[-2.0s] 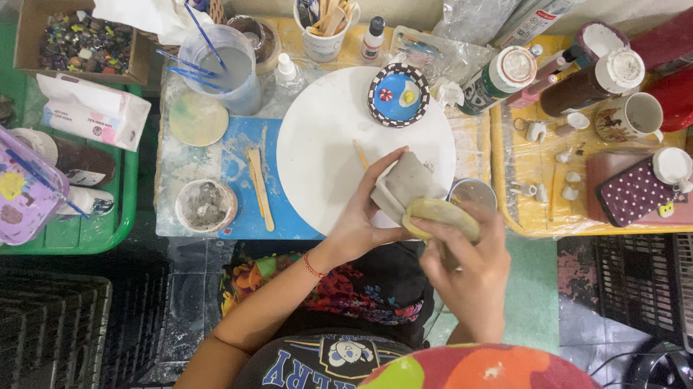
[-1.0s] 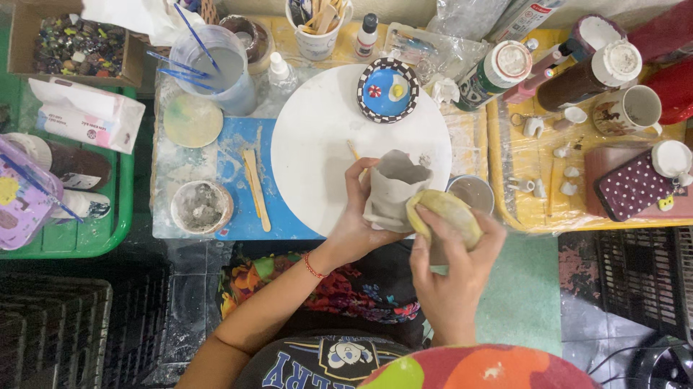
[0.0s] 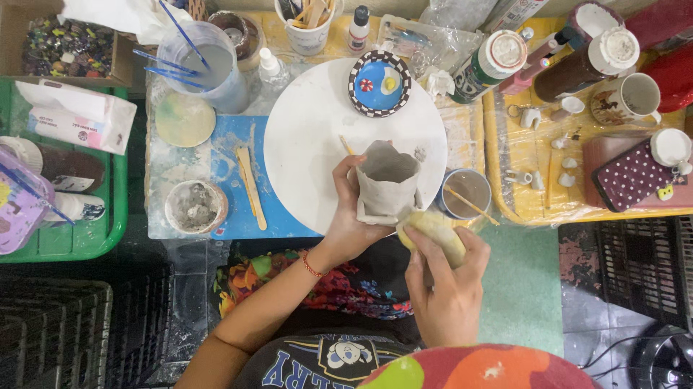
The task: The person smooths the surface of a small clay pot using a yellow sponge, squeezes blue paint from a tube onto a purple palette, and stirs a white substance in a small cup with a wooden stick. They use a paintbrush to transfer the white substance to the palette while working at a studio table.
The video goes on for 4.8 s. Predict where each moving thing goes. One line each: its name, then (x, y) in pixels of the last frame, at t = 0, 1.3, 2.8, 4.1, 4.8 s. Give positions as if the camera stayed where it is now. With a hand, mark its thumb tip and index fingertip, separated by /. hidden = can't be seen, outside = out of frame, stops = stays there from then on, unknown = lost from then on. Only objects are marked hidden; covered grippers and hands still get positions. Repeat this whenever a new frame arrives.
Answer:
gray clay pot: (388, 183) (387, 195) (385, 180) (363, 161) (319, 155)
yellow sponge: (433, 238) (446, 236) (416, 226) (395, 213) (423, 224)
left hand: (408, 223)/(364, 155) (411, 240)/(367, 167) (390, 220)/(365, 144) (348, 191)/(384, 146) (346, 198)/(292, 113)
right hand: (415, 257)/(413, 232) (435, 250)/(434, 233) (404, 240)/(419, 217) (375, 229)/(387, 208) (418, 234)/(433, 208)

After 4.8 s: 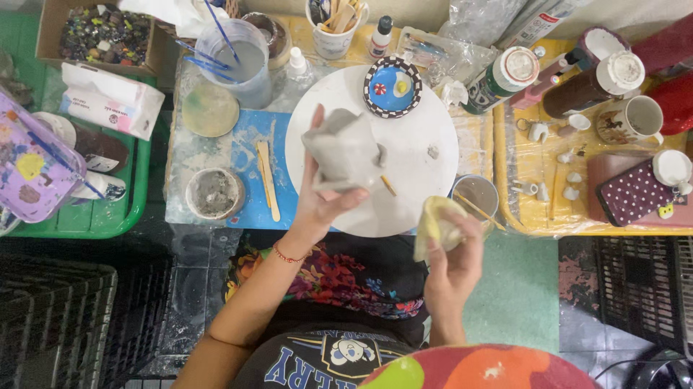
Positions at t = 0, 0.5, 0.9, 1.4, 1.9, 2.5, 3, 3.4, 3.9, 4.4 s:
gray clay pot: (343, 152) (321, 175) (334, 195) (341, 193) (338, 184) (336, 184) (331, 183) (334, 182) (333, 182) (339, 183)
yellow sponge: (440, 226) (409, 186) (404, 175) stops
left hand: (367, 195)/(319, 111) (338, 206)/(282, 129) (339, 217)/(315, 158) (347, 230)/(317, 160) (338, 222)/(321, 153) (333, 220)/(318, 154) (325, 227)/(319, 149) (339, 217)/(323, 152) (339, 215)/(323, 151) (346, 216)/(328, 155)
right hand: (431, 237)/(448, 213) (393, 201)/(426, 167) (343, 236)/(376, 176) (331, 233)/(371, 167) (329, 216)/(368, 165) (337, 218)/(358, 169) (339, 229)/(368, 167) (366, 221)/(374, 170) (385, 212)/(383, 171) (382, 212)/(383, 171)

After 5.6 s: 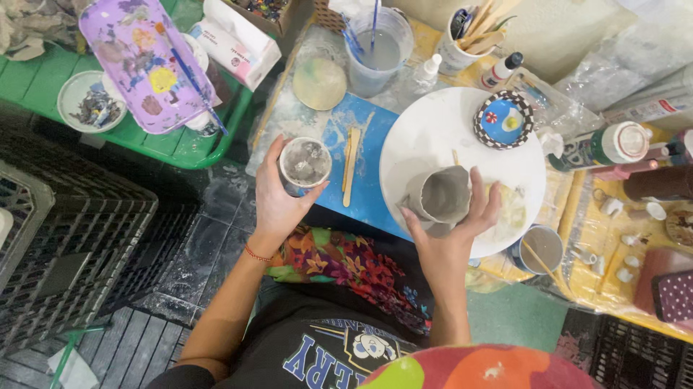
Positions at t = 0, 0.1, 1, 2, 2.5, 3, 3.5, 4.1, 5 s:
gray clay pot: (442, 196) (444, 197) (338, 124) stops
small white cup of gray clay slip: (304, 164) (305, 165) (283, 159) (292, 156) (280, 149) stops
blue paint tube: hidden hidden hidden outside outside outside outside (66, 119) (497, 188)
left hand: (324, 185)/(278, 137) (325, 185)/(278, 137) (300, 174)/(247, 139) (289, 198)/(236, 155) outside outside outside outside (423, 168)/(436, 189)
right hand: (406, 214)/(481, 180) (407, 208)/(495, 181) (296, 132)/(359, 82) (280, 152)/(274, 131) outside outside outside (51, 157)/(49, 126) (519, 182)/(485, 170)

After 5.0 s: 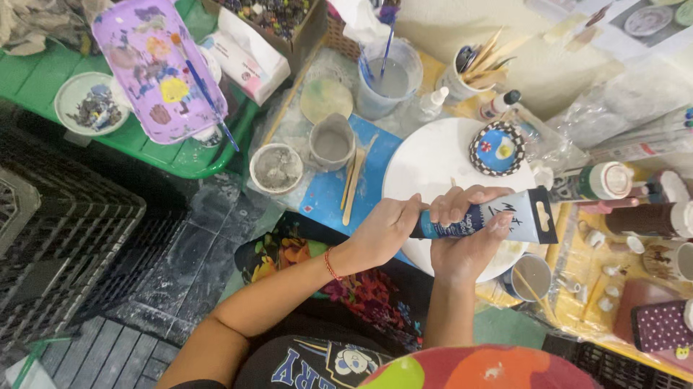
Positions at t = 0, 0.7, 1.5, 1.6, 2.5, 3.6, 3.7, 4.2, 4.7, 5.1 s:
blue paint tube: (487, 217) (470, 220) (373, 157) (374, 159) (450, 268) (547, 321) (545, 321) (533, 319) (545, 178) (502, 91)
black tube cap: (416, 225) (374, 215) (320, 201) (324, 202) hidden (489, 317) (485, 317) (477, 314) (519, 214) (517, 235)
purple palette: (160, 69) (160, 69) (160, 69) (160, 69) (376, 179) (428, 210) stops
blue-handled flat paintbrush: (209, 99) (209, 99) (209, 99) (209, 99) (405, 198) (475, 257) (473, 258) (474, 256) (450, 121) (414, 100)
left hand: (418, 196)/(429, 216) (414, 199)/(395, 229) (194, 151)/(226, 148) (184, 136)/(220, 134) (377, 246)/(369, 221) (425, 228)/(429, 207) (443, 225)/(448, 193) (450, 212)/(455, 197) (382, 147)/(409, 152) (385, 147)/(388, 123)
right hand: (510, 215)/(477, 202) (512, 215)/(491, 181) (399, 125)/(371, 134) (400, 126)/(375, 135) (426, 255)/(438, 237) (525, 312)/(526, 307) (521, 313)/(521, 302) (512, 310)/(510, 305) (509, 159)/(516, 161) (460, 91)/(478, 73)

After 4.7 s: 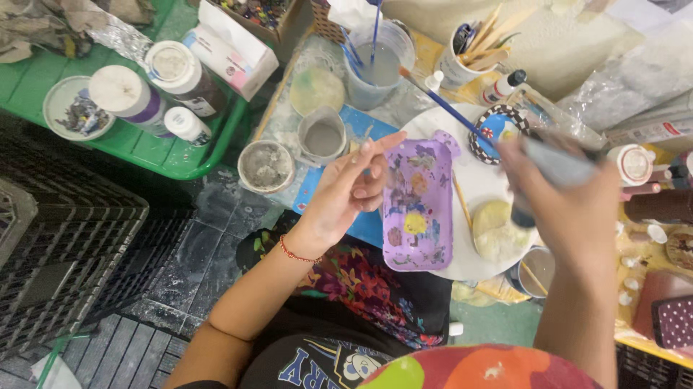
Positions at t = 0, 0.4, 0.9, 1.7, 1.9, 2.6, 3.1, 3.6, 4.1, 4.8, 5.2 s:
blue paint tube: (554, 173) (504, 73) (580, 265) (521, 266) (515, 272) (513, 315) (515, 303) (515, 289) (530, 250) (520, 209) (517, 210)
black tube cap: (523, 215) (519, 239) (515, 272) (450, 239) (447, 253) (438, 300) (441, 299) (445, 299) (431, 293) (396, 235) (398, 236)
blue-handled flat paintbrush: (449, 108) (413, 85) stops
left hand: (367, 142)/(401, 145) (371, 141)/(376, 114) (403, 175)/(406, 163) (452, 250)/(436, 226) (444, 218)/(444, 210) (452, 271)/(457, 275) (457, 289)/(454, 290) (462, 264)/(474, 284) (447, 259)/(464, 275) (390, 224)/(401, 218) (394, 224)/(404, 219)
right hand: (512, 153)/(521, 154) (454, 76)/(476, 54) (544, 236)/(563, 217) (589, 278)/(553, 268) (583, 295)/(539, 272) (602, 342)/(550, 299) (590, 278)/(550, 260) (563, 311)/(518, 270) (525, 245)/(522, 222) (534, 197)/(522, 186) (534, 194)/(521, 184)

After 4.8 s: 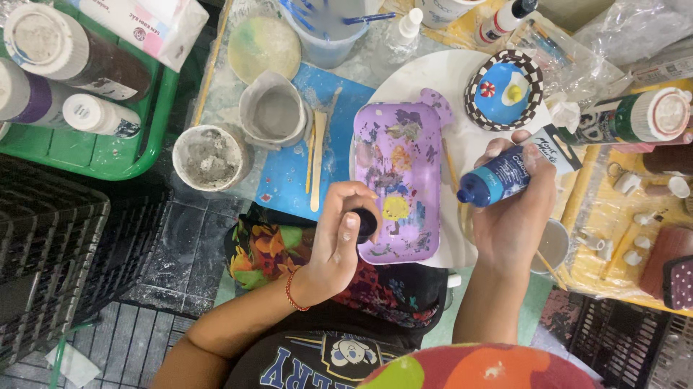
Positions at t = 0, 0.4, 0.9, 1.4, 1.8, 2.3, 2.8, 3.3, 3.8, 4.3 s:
blue paint tube: (518, 169) (514, 170) (516, 164) (510, 169) (479, 171) (528, 172) (507, 189) (506, 235) (471, 224) (443, 263)
black tube cap: (363, 224) (366, 225) (367, 227) (370, 229) (370, 229) (372, 229) (395, 237) (397, 234) (379, 237) (334, 230)
left hand: (352, 214)/(369, 199) (358, 213)/(373, 200) (360, 214)/(375, 201) (361, 214)/(375, 200) (365, 215)/(375, 200) (365, 216)/(377, 196) (408, 267)/(389, 211) (408, 272)/(388, 215) (372, 256)/(397, 266) (330, 234)/(353, 185)
right hand: (536, 152)/(520, 138) (536, 149)/(520, 135) (529, 148)/(518, 130) (494, 152)/(513, 142) (453, 155)/(474, 147) (515, 149)/(536, 138) (548, 169)/(509, 165) (508, 230)/(509, 201) (481, 201)/(468, 187) (414, 250)/(455, 223)

